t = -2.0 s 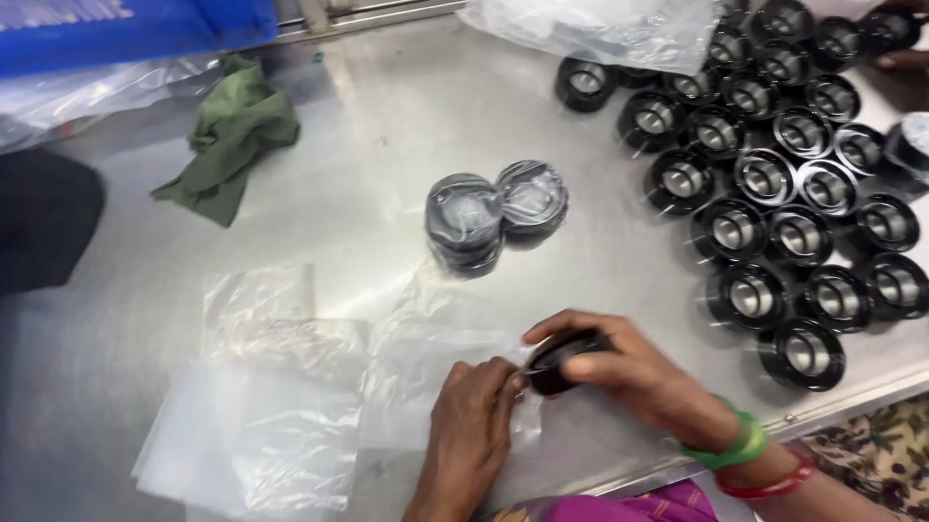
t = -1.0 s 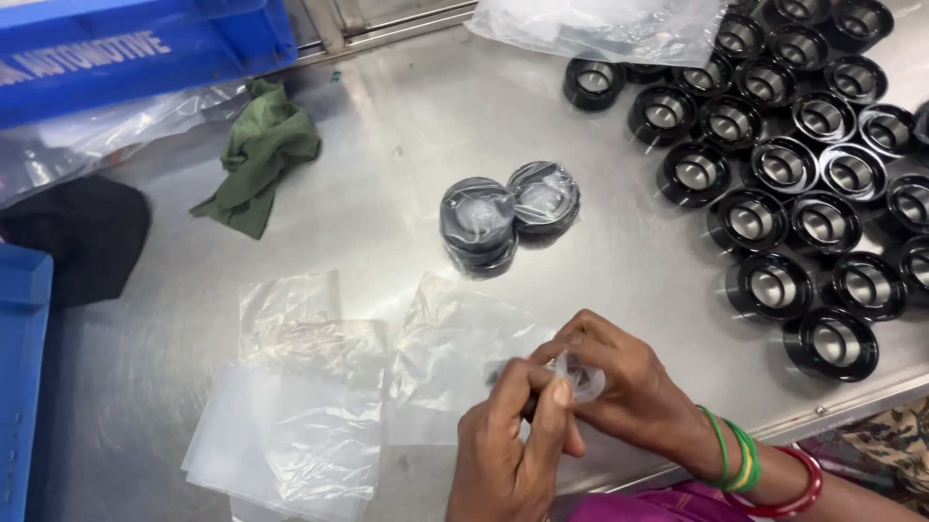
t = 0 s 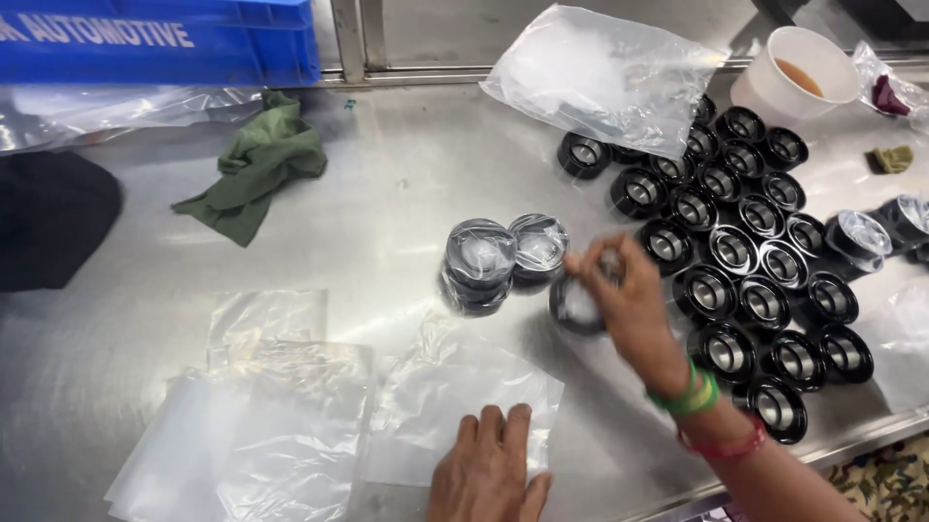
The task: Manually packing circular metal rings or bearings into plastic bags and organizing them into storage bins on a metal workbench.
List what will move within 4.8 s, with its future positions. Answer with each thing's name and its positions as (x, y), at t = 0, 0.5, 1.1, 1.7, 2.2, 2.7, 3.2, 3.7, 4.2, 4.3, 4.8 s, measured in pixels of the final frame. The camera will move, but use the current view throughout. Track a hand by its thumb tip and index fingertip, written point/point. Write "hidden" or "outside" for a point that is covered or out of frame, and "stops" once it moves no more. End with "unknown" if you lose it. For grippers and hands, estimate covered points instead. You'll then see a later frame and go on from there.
black metal ring: (584, 300) (526, 241) stops
black metal ring: (665, 245) (644, 245) (585, 387) (586, 371) (580, 425) (557, 430) (538, 410) (491, 394) (500, 436) (495, 434) (509, 408)
small clear plastic bag: (584, 300) (526, 238) stops
small clear plastic bag: (462, 406) (451, 409) (456, 415) (458, 410) (459, 405) (450, 424) (488, 401) (481, 402) (525, 428) (526, 431) (511, 410)
left hand: (550, 472)/(525, 403) (495, 453)/(489, 461) (525, 421)/(518, 440) (555, 462)/(531, 425) (527, 446)/(504, 447) (509, 439)/(501, 453) (486, 416)/(482, 434) (432, 394)/(418, 418) (523, 436)/(508, 435) (510, 457)/(482, 399) (512, 431)/(485, 401)
right hand: (571, 262)/(586, 260) (593, 215)/(607, 213) (589, 395)/(574, 343) (556, 408)/(586, 346) (597, 445)/(579, 387) (522, 465)/(541, 402) (525, 404)/(535, 386) (517, 433)/(521, 395) (506, 424)/(497, 394) (513, 431)/(505, 408) (517, 459)/(499, 419)

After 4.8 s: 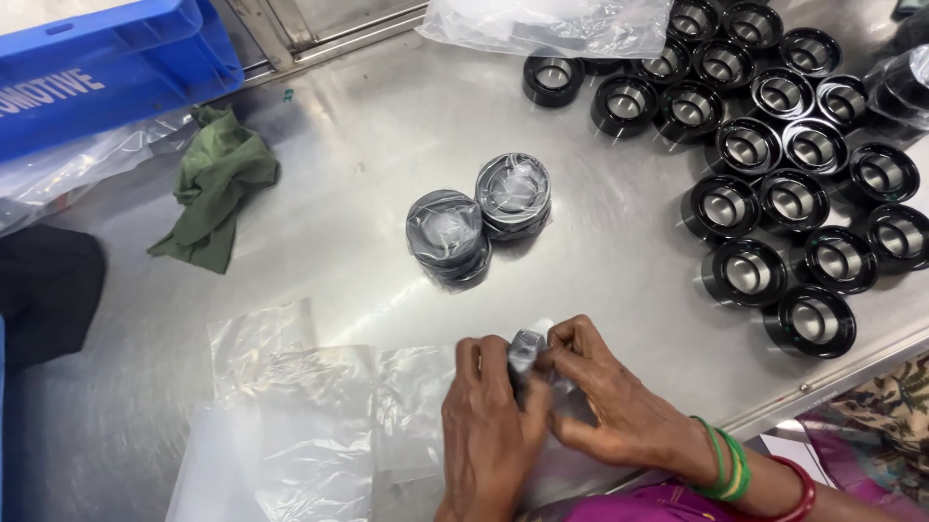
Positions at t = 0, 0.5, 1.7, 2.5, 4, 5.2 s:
black metal ring: (528, 362) (593, 287) (550, 266) stops
black metal ring: (746, 273) (746, 273) (559, 393) (534, 397) (549, 248) (549, 248)
black metal ring: (721, 209) (721, 209) (721, 209) (721, 209) (686, 263) (533, 396)
small clear plastic bag: (534, 362) (593, 287) (551, 255) (551, 255) hidden hidden
small clear plastic bag: hidden (491, 381) (457, 384) (558, 393) (549, 246) (549, 246)
small clear plastic bag: hidden hidden hidden hidden (459, 387) (489, 379)
left hand: (544, 379)/(510, 354) (523, 421)/(533, 395) (517, 377)/(518, 396) (545, 426)/(517, 378) (552, 399)/(536, 398) (498, 405)/(497, 412)
right hand: (556, 405)/(530, 369) (573, 266)/(589, 245) (564, 424)/(544, 331) (565, 402)/(545, 380) (639, 311)/(650, 226) (564, 420)/(505, 342)

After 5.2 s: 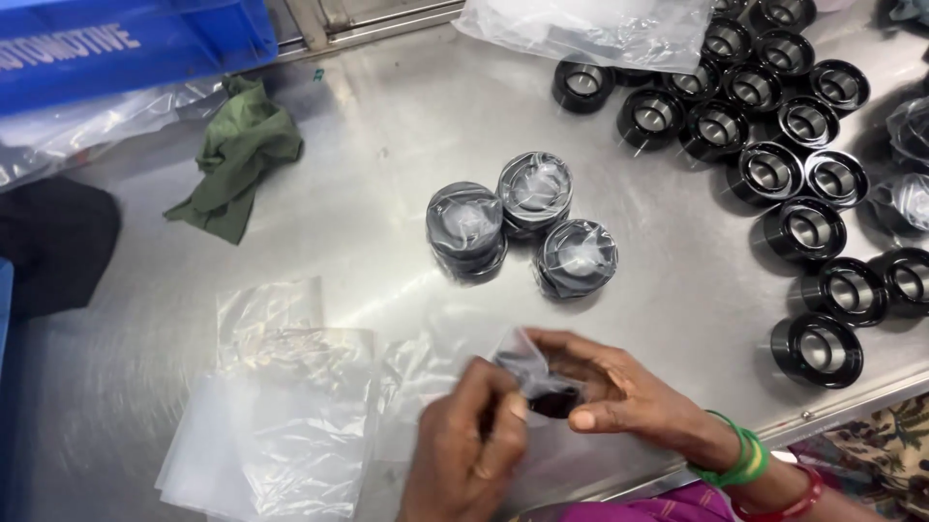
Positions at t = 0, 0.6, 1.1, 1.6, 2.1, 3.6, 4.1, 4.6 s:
black metal ring: (549, 393) (487, 404) (530, 389) (540, 369) (654, 246) (436, 163) stops
black metal ring: (650, 119) (650, 119) (650, 119) (650, 119) (650, 119) (650, 119) (650, 119) (643, 161)
black metal ring: (582, 84) (582, 84) (582, 84) (582, 84) (582, 84) (582, 84) (582, 84) (577, 115)
small clear plastic bag: (501, 374) (515, 406) (565, 373) (553, 374) (655, 245) (436, 160) stops
large plastic packet of bags: (588, 29) (588, 29) (588, 29) (588, 29) (588, 29) (588, 29) outside outside
left hand: (512, 399)/(510, 406) (597, 420)/(584, 428) (508, 425)/(500, 351) (543, 373)/(518, 365) (522, 367)/(503, 335) (428, 278)/(391, 211) unknown
right hand: (579, 419)/(521, 339) (533, 397)/(526, 375) (568, 385)/(554, 375) (573, 414)/(555, 366) (640, 221)/(645, 226) (501, 140)/(501, 84) (574, 29)/outside (581, 113)/(590, 61)

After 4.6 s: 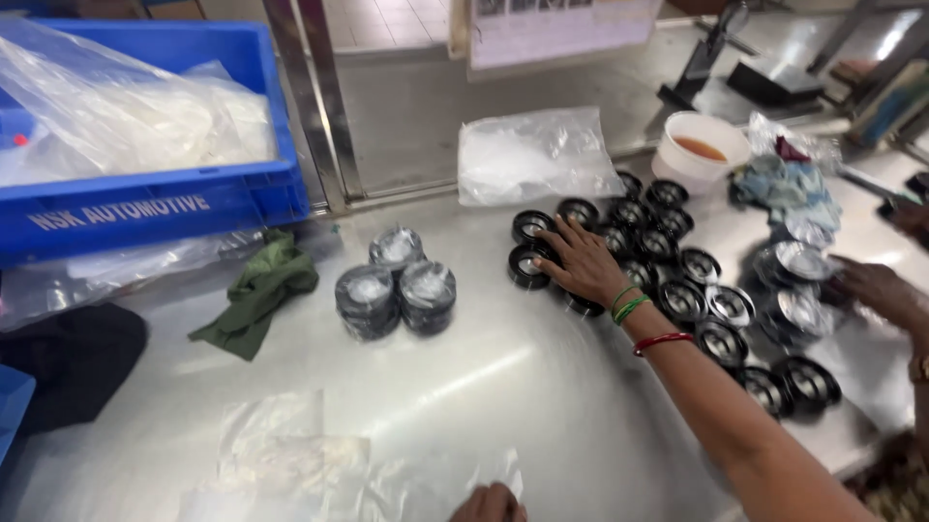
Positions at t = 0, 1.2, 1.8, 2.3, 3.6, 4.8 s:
black metal ring: hidden (645, 393) (529, 515) (453, 484) (489, 431) (468, 361)
black metal ring: (581, 294) (562, 377) (562, 377) (562, 377) (562, 377) (556, 487)
black metal ring: (533, 264) (557, 321) stops
small clear plastic bag: (443, 486) (473, 492) (450, 499) (482, 464) (488, 431) (467, 359)
left hand: (516, 506)/(505, 508) (520, 510)/(501, 520) (492, 521)/outside (523, 501)/(518, 521) outside outside
right hand: (537, 264)/(540, 229) (606, 431)/(650, 357) outside/(533, 472) (507, 521)/(504, 462) (482, 428)/(487, 427) outside/(515, 463)

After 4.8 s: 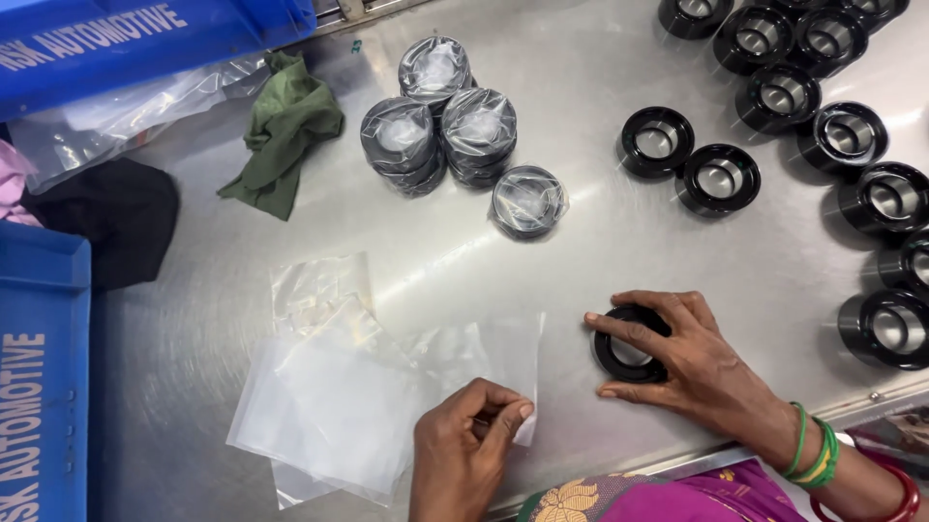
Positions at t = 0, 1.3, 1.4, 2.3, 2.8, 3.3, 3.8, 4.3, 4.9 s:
black metal ring: (633, 344) (639, 329) (635, 327) (554, 357) (584, 400) (572, 351) (574, 188) (544, 187) (544, 187)
small clear plastic bag: (476, 370) (450, 325) (454, 320) (496, 349) (605, 386) (582, 354) (574, 188) (544, 184) (544, 184)
pile of empty plastic bags: (327, 399) (327, 399) (327, 399) (327, 399) (327, 399) (327, 399) (327, 399) (327, 399) (355, 426)
left hand: (525, 404)/(519, 404) (508, 344)/(500, 346) (510, 349)/(499, 341) (535, 362)/(521, 370) (628, 437)/(612, 407) (572, 361)/(549, 345) (362, 335)/(316, 304) (312, 361)/(261, 350) (351, 404)/(275, 365)
right hand: (606, 398)/(585, 316) (621, 387)/(601, 302) (618, 387)/(602, 305) (544, 343)/(564, 309) (587, 396)/(573, 358) (597, 407)/(582, 357) (549, 176)/(572, 168) (406, 329)/(396, 286) (348, 388)/(308, 278)

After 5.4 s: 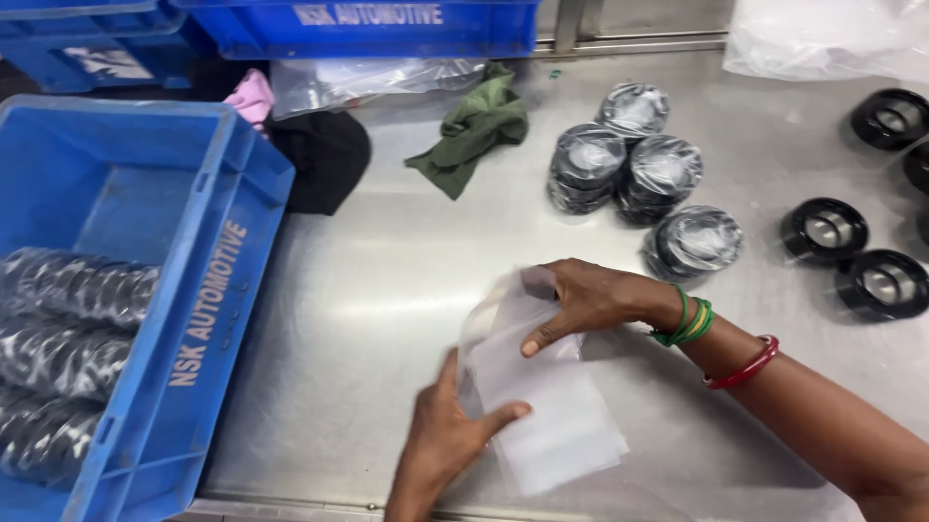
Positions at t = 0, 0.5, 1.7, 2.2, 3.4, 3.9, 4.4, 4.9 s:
pile of empty plastic bags: (540, 389) (652, 416) (664, 434) (644, 461) (674, 394) (741, 377) (759, 479) (726, 490)
left hand: (536, 411)/(475, 337) (647, 457)/(610, 429) (628, 361)/(604, 329) (592, 333)/(585, 360) (559, 288)/(569, 333) (726, 407)/(661, 431) (768, 513)/(716, 426) (661, 403)/(649, 412)
right hand: (529, 360)/(529, 316) (647, 402)/(604, 330) (614, 329)/(621, 326) (562, 369)/(608, 389) (598, 252)/(628, 263) (799, 406)/(712, 473) (695, 419)/(673, 404) (694, 361)/(702, 382)

